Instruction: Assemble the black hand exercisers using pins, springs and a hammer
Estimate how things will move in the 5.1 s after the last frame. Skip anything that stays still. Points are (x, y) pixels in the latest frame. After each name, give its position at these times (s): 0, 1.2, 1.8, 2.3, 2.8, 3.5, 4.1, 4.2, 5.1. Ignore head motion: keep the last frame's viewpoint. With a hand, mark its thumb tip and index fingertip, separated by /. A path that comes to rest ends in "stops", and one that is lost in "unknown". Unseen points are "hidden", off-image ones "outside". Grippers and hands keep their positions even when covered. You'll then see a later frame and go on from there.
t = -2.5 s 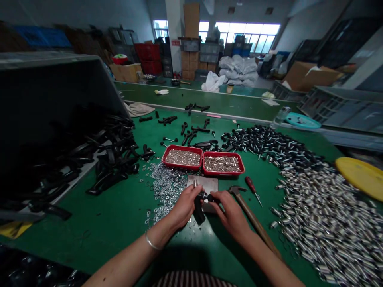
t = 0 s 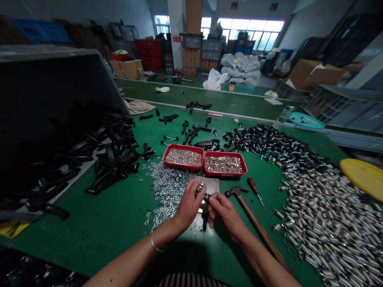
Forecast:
wooden-handled claw hammer: (250, 214) (248, 210) (238, 213) (238, 219) (242, 217) (240, 211) stops
black exerciser handle with spring: (204, 203) (204, 189) (204, 189) (204, 189) (204, 189) (205, 191) (203, 188) (215, 196) (214, 201)
curved black exerciser handle: (187, 136) (187, 136) (187, 136) (187, 136) (187, 136) (187, 136) (187, 136) (187, 136) (184, 126)
left hand: (204, 190)/(206, 190) (213, 164)/(214, 166) (215, 164)/(215, 166) (214, 164)/(215, 163) (204, 179)/(202, 181) (209, 188)/(205, 181) (208, 198)/(203, 177) (215, 208)/(208, 183) unknown
right hand: (211, 199)/(208, 202) (250, 216)/(244, 205) (233, 199)/(234, 189) (233, 202)/(237, 193) (238, 204)/(232, 206) (235, 207)/(232, 211) (232, 199)/(230, 195) (225, 194)/(219, 192) (219, 188)/(216, 187)

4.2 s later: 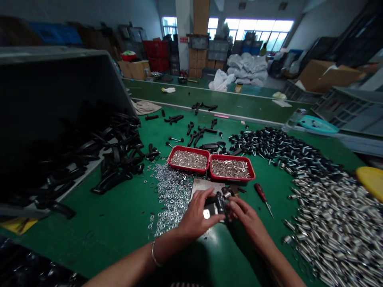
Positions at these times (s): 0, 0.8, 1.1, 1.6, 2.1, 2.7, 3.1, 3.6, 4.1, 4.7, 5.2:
black exerciser handle with spring: (220, 203) (220, 207) (220, 206) (211, 234) (217, 241) (217, 239) (214, 240) (214, 208) stops
curved black exerciser handle: (193, 138) (190, 128) (189, 124) (195, 234) (203, 241) (208, 224) (214, 240) (204, 201) (204, 201) (204, 201) (201, 213)
right hand: (232, 202)/(225, 198) (226, 194)/(222, 193) (225, 191)/(217, 195) (216, 209)/(216, 216) (220, 216)/(222, 223) (222, 222)/(220, 228) (217, 228)/(212, 230) (231, 171)/(232, 173) (226, 163)/(226, 165) (227, 193)/(225, 195) (221, 192)/(222, 194)

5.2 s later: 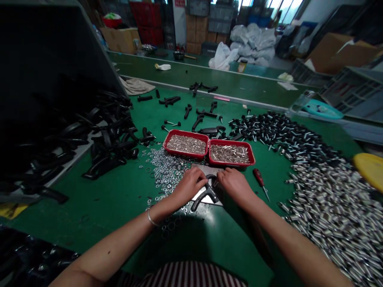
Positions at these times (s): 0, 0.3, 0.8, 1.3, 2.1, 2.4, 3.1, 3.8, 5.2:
wooden-handled claw hammer: (247, 215) (246, 207) (243, 194) (247, 205) (245, 213) stops
red-handled awl: (260, 180) (260, 180) (260, 180) (260, 180) (272, 174) (232, 173) (219, 173) (258, 180) (280, 197)
curved black exerciser handle: (199, 199) (199, 199) (207, 190) (204, 188) (201, 187) (198, 193) (197, 195) (199, 192) (200, 193)
left hand: (207, 179)/(205, 182) (208, 181)/(204, 183) (212, 194)/(210, 187) (209, 196)/(205, 170) (206, 191)/(204, 179) (204, 190)/(203, 179) (205, 190)/(203, 179) (188, 154)/(190, 152) (203, 175)/(201, 176)
right hand: (220, 178)/(220, 180) (231, 185)/(237, 182) (241, 195)/(237, 190) (239, 201)/(236, 200) (263, 178)/(266, 178) (227, 171)/(227, 172) (208, 175)/(211, 174) (254, 175)/(260, 180) (212, 163)/(212, 164)

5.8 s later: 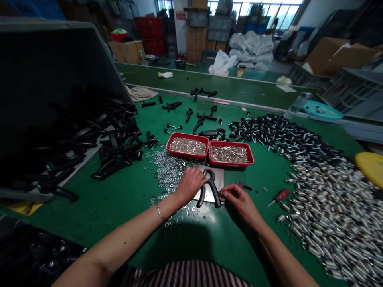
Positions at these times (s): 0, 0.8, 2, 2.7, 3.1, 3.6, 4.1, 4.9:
wooden-handled claw hammer: (249, 209) (249, 209) (232, 192) (230, 189) (234, 190) (236, 191) (236, 184) (226, 193)
left hand: (208, 180)/(204, 180) (190, 148)/(191, 148) (182, 137)/(183, 139) (192, 154)/(192, 153) (206, 166)/(207, 168) (208, 168)/(207, 170) (206, 176)/(206, 172) (207, 192)/(200, 188)
right hand: (223, 192)/(224, 191) (207, 180)/(207, 181) (236, 200)/(234, 205) (227, 189)/(229, 197) (233, 188)/(229, 197) (235, 189)/(229, 196) (234, 184)/(232, 192) (225, 192)/(230, 199)

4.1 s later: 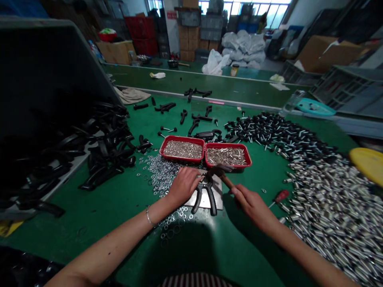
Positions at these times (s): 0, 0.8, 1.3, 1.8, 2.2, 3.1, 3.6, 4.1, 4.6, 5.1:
wooden-handled claw hammer: (235, 190) (221, 201) (242, 216) (255, 233) stops
black exerciser handle with spring: (212, 200) (212, 201) (124, 209) (129, 208) (125, 210) stops
curved black exerciser handle: (198, 199) (200, 194) (115, 203) (114, 206) stops
steel coil spring: hidden hidden hidden hidden (296, 166) (219, 198) (214, 188) (220, 189) (237, 185) (228, 197)
left hand: (203, 181)/(203, 177) (205, 199)/(197, 194) (117, 206)/(119, 201) (141, 173)/(140, 177) (187, 181)/(184, 179) (217, 198)/(216, 195) (188, 188)/(192, 182) (133, 156)/(135, 160) (127, 154)/(121, 159) (114, 152)/(110, 147)
right hand: (233, 190)/(231, 198) (224, 198)/(229, 206) (244, 222)/(242, 210) (272, 211)/(266, 206) (288, 169)/(286, 171) (224, 196)/(221, 194) (217, 194)/(216, 183) (220, 193)/(222, 186) (234, 187)/(235, 183) (228, 201)/(229, 195)

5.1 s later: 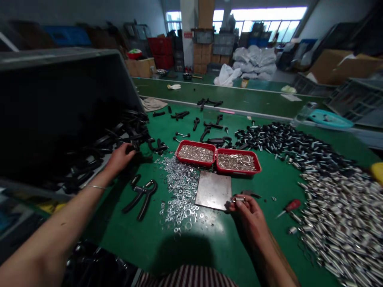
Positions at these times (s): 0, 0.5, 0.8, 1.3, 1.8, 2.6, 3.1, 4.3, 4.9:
steel coil spring: (239, 199) (235, 198) (236, 196) (216, 190) (165, 171) (197, 169) (203, 173) (201, 169) (213, 178)
black slotted exerciser handle: (131, 148) (193, 182) (217, 197) (205, 209) (168, 188) (202, 183) (208, 185) (210, 187) (218, 201)
black-knobbed adjusting screw: hidden hidden hidden hidden hidden hidden hidden (286, 167) (230, 192)
left hand: (139, 153)/(137, 149) (194, 186)/(195, 174) (224, 199)/(223, 188) (213, 192)/(214, 194) (173, 172)/(175, 176) (202, 171)/(203, 172) (208, 175)/(208, 176) (211, 169)/(211, 174) (220, 179)/(220, 185)
right hand: (240, 203)/(240, 198) (232, 199)/(233, 196) (233, 197)/(234, 194) (218, 191)/(216, 190) (195, 174)/(193, 174) (206, 177)/(207, 176) (211, 188)/(210, 183) (281, 174)/(280, 172) (233, 199)/(231, 192)

